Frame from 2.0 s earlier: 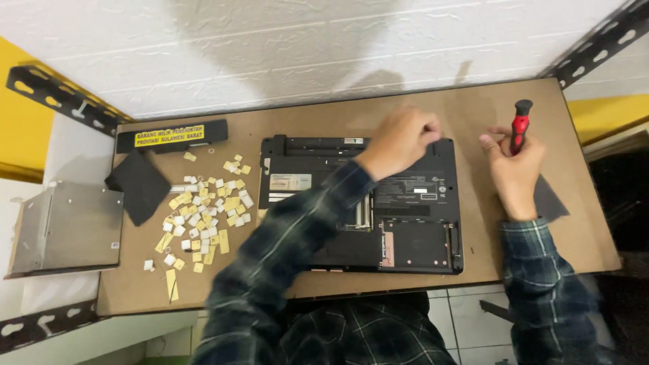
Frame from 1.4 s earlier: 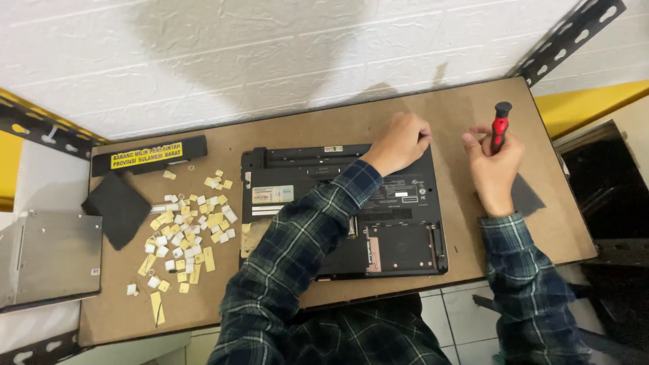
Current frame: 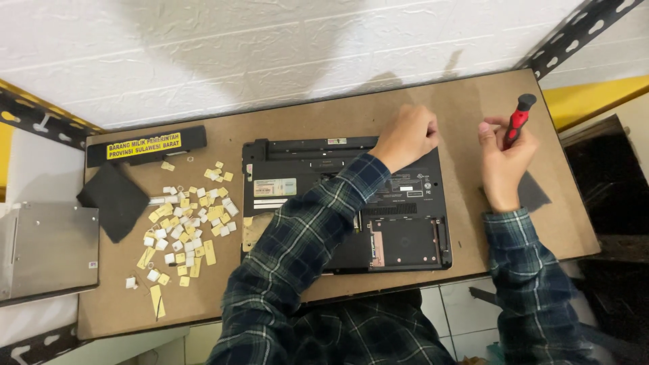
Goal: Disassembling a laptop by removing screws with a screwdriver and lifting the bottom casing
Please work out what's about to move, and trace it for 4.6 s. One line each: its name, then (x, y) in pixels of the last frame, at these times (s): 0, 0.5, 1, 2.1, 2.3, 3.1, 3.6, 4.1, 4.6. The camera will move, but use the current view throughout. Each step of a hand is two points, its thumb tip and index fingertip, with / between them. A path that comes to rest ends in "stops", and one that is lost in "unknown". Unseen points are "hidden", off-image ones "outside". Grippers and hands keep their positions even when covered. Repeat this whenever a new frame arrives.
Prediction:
red and black screwdriver: (516, 124) (493, 99) (486, 93) (458, 101) (462, 95) (458, 92) (467, 93) stops
left hand: (428, 132)/(426, 143) (433, 134)/(436, 131) (431, 133)/(435, 130) (444, 99)/(446, 76) (494, 115)/(484, 70) (484, 95)/(455, 87) (485, 105)/(475, 89) (486, 100)/(479, 81) (482, 104)/(475, 89)
right hand: (483, 124)/(483, 123) (493, 96)/(478, 93) (481, 94)/(470, 91) (429, 113)/(439, 104) (443, 113)/(444, 110) (428, 110)/(436, 99) (436, 112)/(443, 104) (435, 113)/(441, 107) (435, 109)/(437, 104)

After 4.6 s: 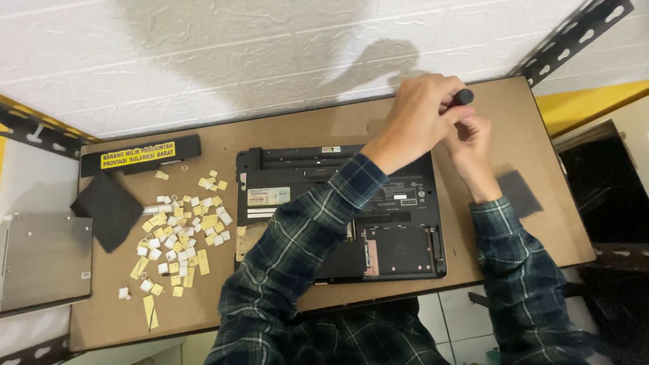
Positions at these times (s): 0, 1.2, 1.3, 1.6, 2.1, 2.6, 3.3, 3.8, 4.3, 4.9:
red and black screwdriver: (455, 103) (454, 110) (457, 106) (453, 109) (452, 106) (452, 105) (456, 105) (454, 107) (454, 109) (509, 86)
left hand: (470, 115)/(464, 101) (476, 116)/(467, 92) (474, 117)/(464, 98) (473, 120)/(475, 92) (477, 117)/(464, 100) (471, 113)/(462, 102) (463, 120)/(471, 93) (461, 121)/(465, 102) (455, 132)/(459, 107) (319, 130)/(318, 86)
right hand: (425, 121)/(427, 116) (436, 123)/(436, 116) (427, 125)/(435, 115) (429, 123)/(435, 121) (427, 122)/(434, 114) (436, 119)/(437, 108) (436, 120)/(436, 122) (437, 120)/(434, 116) (434, 120)/(430, 120) (495, 85)/(501, 83)

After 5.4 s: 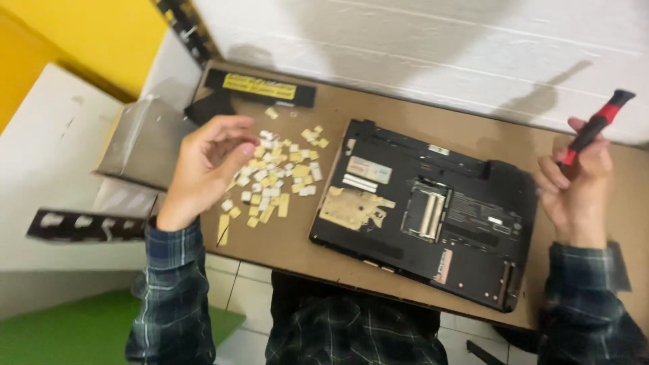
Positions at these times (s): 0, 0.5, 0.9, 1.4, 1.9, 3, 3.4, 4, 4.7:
red and black screwdriver: (592, 129) (519, 147) stops
left hand: (254, 149)/(254, 126) (227, 173)/(240, 156) (252, 172)/(251, 175) (244, 171)/(245, 168) (253, 175)/(257, 172) (261, 165)/(268, 163) (272, 166)/(273, 156) (280, 166)/(281, 167) (301, 178)/(298, 174)
right hand: (599, 139)/(573, 127) (526, 157)/(524, 154) (524, 157)/(522, 156) (523, 156)/(522, 162) (522, 157)/(523, 157) stops

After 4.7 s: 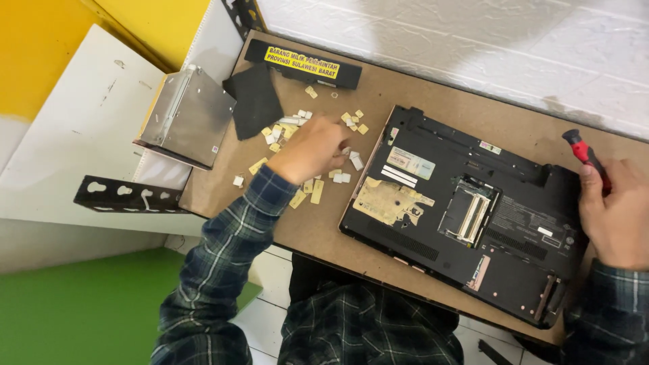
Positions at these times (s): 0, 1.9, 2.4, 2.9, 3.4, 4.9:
left hand: (342, 163)/(339, 159) (232, 159)/(243, 152) (253, 183)/(253, 180) (237, 171)/(239, 169) (266, 187)/(261, 174) (293, 156)/(273, 137)

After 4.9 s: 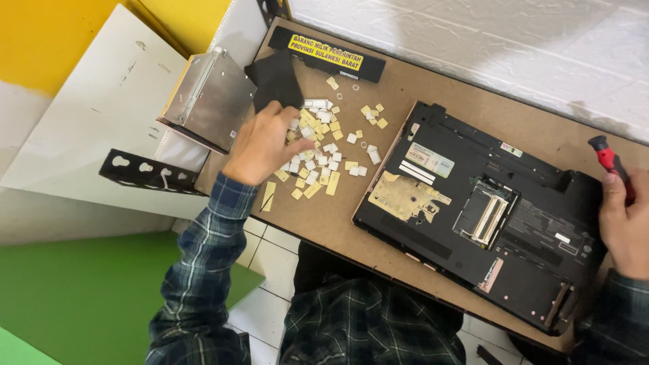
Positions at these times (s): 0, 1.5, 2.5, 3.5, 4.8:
left hand: (312, 145)/(293, 124) (308, 155)/(305, 153) (276, 130)/(287, 130) (313, 122)/(311, 125) (355, 109)/(366, 85)

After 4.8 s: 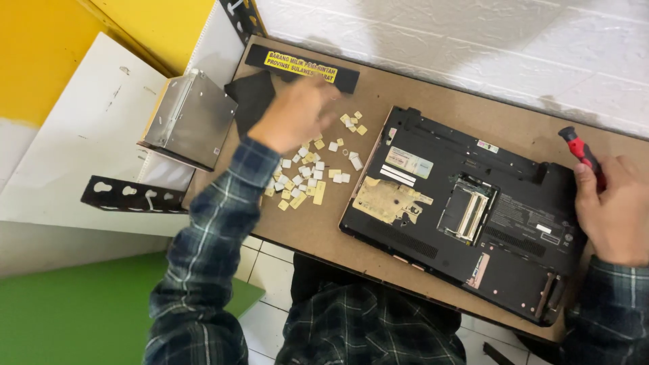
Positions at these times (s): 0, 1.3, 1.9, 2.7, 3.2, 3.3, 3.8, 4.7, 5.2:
long yellowed keycap: hidden hidden hidden (282, 134) (280, 131) (288, 124) (272, 118) (264, 135) (264, 135)
left hand: (332, 118)/(341, 95) (295, 122)/(296, 121) (306, 142)/(306, 119) (285, 144)/(291, 130) (285, 136)/(286, 140) (284, 131)/(286, 136) (264, 126)/(268, 122) (274, 166)/(276, 167) (257, 158)/(258, 147)

